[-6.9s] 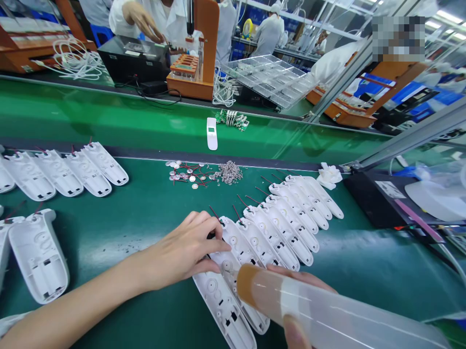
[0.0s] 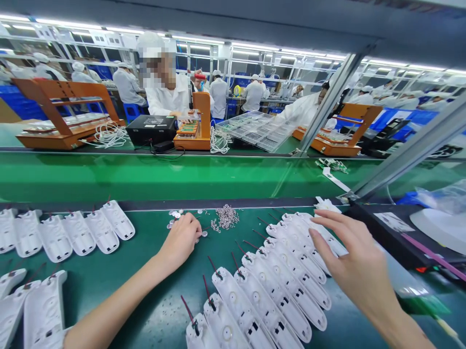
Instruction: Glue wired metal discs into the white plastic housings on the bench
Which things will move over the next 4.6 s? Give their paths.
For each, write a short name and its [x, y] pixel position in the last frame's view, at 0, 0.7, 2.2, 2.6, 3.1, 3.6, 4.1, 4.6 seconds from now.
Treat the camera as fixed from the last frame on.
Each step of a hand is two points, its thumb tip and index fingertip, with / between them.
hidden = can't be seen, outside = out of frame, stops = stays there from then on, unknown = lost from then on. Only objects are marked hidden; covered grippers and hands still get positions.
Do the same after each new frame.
wired metal disc: hidden [194, 230] [228, 285] [266, 287] [255, 298] [255, 296] hidden hidden
wired metal disc: hidden hidden hidden hidden [187, 228] [201, 239] [230, 289] [251, 299]
left hand: [196, 228]/[198, 235] [195, 228]/[198, 226] [222, 285]/[230, 289] [192, 238]/[193, 237] [184, 227]/[186, 228] [199, 238]/[201, 238] [232, 288]/[233, 291] [188, 237]/[187, 237]
right hand: [314, 230]/[311, 222] [265, 232]/[259, 232] [242, 293]/[234, 295] [283, 288]/[280, 288] [273, 295]/[271, 302] [267, 297]/[257, 300] [244, 293]/[235, 293] [268, 304]/[263, 306]

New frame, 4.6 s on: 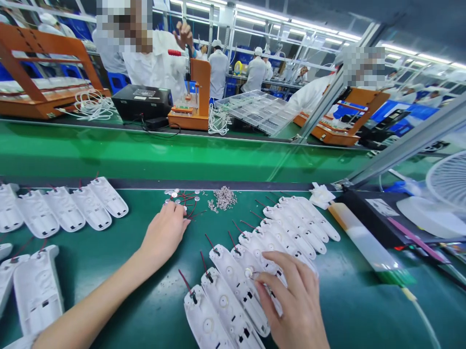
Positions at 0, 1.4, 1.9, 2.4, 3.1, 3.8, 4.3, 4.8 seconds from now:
wired metal disc: [249, 272] hidden [230, 270] stops
wired metal disc: hidden [228, 262] [237, 286] [224, 301] stops
wired metal disc: hidden hidden hidden hidden [212, 227] [249, 278] [222, 338] [207, 327]
left hand: [185, 216]/[184, 216] [230, 262]/[230, 264] [183, 208]/[184, 207] [177, 202]/[179, 206] [211, 222]/[213, 224] [187, 202]/[192, 196] [196, 199]/[195, 200] [196, 193]/[200, 193]
right hand: [266, 277]/[260, 278] [244, 272]/[235, 262] [257, 293]/[251, 296] [244, 305]/[237, 318] [229, 277]/[231, 250] [270, 283]/[262, 286] [249, 337]/outside [223, 323]/[217, 336]

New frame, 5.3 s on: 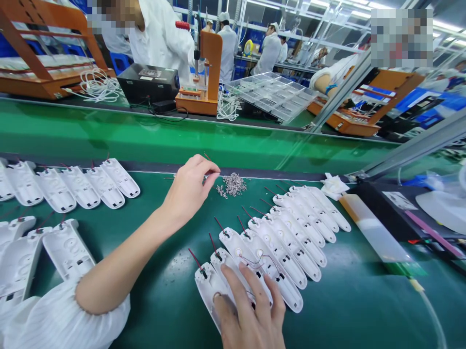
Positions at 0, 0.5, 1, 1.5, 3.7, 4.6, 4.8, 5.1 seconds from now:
wired metal disc: [218, 174] [270, 238] [272, 234] [278, 247] [265, 236] stops
wired metal disc: hidden hidden hidden hidden [312, 233] [283, 235] [283, 234] [279, 231]
wired metal disc: hidden hidden hidden hidden hidden [210, 180] [215, 179] [232, 191]
left hand: [217, 172]/[219, 172] [268, 235]/[273, 235] [221, 192]/[224, 190] [199, 176]/[200, 176] [214, 191]/[210, 188] [214, 178]/[210, 180] [220, 178]/[219, 176] [237, 190]/[233, 191]
right hand: [224, 291]/[215, 304] [286, 252]/[290, 221] [290, 240]/[284, 240] [291, 241]/[286, 247] [320, 233]/[313, 235] [294, 234]/[291, 239] [293, 233]/[290, 238] [294, 232]/[282, 235]

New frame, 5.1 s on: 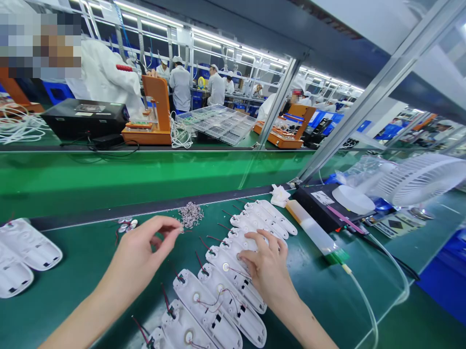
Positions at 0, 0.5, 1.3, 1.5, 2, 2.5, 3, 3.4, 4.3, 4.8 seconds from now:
wired metal disc: [181, 230] [210, 268] [249, 244] stops
wired metal disc: hidden hidden [145, 223] [145, 221] [141, 215] [181, 230] [191, 253] [266, 234] [248, 228] [247, 229]
left hand: [180, 230]/[180, 230] [210, 267]/[208, 269] [140, 221]/[139, 225] [142, 217]/[142, 218] [135, 216]/[137, 213] [179, 229]/[186, 226] [185, 253]/[192, 248] [187, 254]/[194, 253] [177, 230]/[176, 233] [174, 227]/[173, 227]
right hand: [250, 253]/[240, 261] [223, 267]/[215, 268] [257, 242]/[254, 248] [256, 242]/[253, 248] [255, 241]/[247, 248] [197, 243]/[195, 222] [211, 248]/[207, 255] [276, 237]/[275, 238] [255, 229]/[253, 232] [252, 227]/[247, 233]

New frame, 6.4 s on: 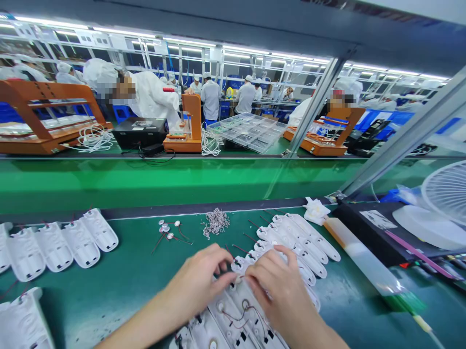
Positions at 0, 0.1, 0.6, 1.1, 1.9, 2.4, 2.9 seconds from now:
wired metal disc: [238, 278] [269, 273] [291, 240] [290, 240] hidden hidden hidden
wired metal disc: hidden hidden [179, 223] [189, 215] [241, 261] [293, 243] [297, 229]
left hand: [221, 262]/[227, 259] [199, 237]/[202, 234] [178, 219]/[178, 223] [188, 217]/[188, 216] [237, 257]/[236, 261] [182, 238]/[184, 241] [171, 232]/[170, 237]
right hand: [258, 267]/[252, 278] [277, 253]/[273, 259] [297, 237]/[295, 242] [297, 237]/[294, 242] [253, 270]/[248, 250] [299, 239]/[297, 244] [301, 227]/[300, 231]

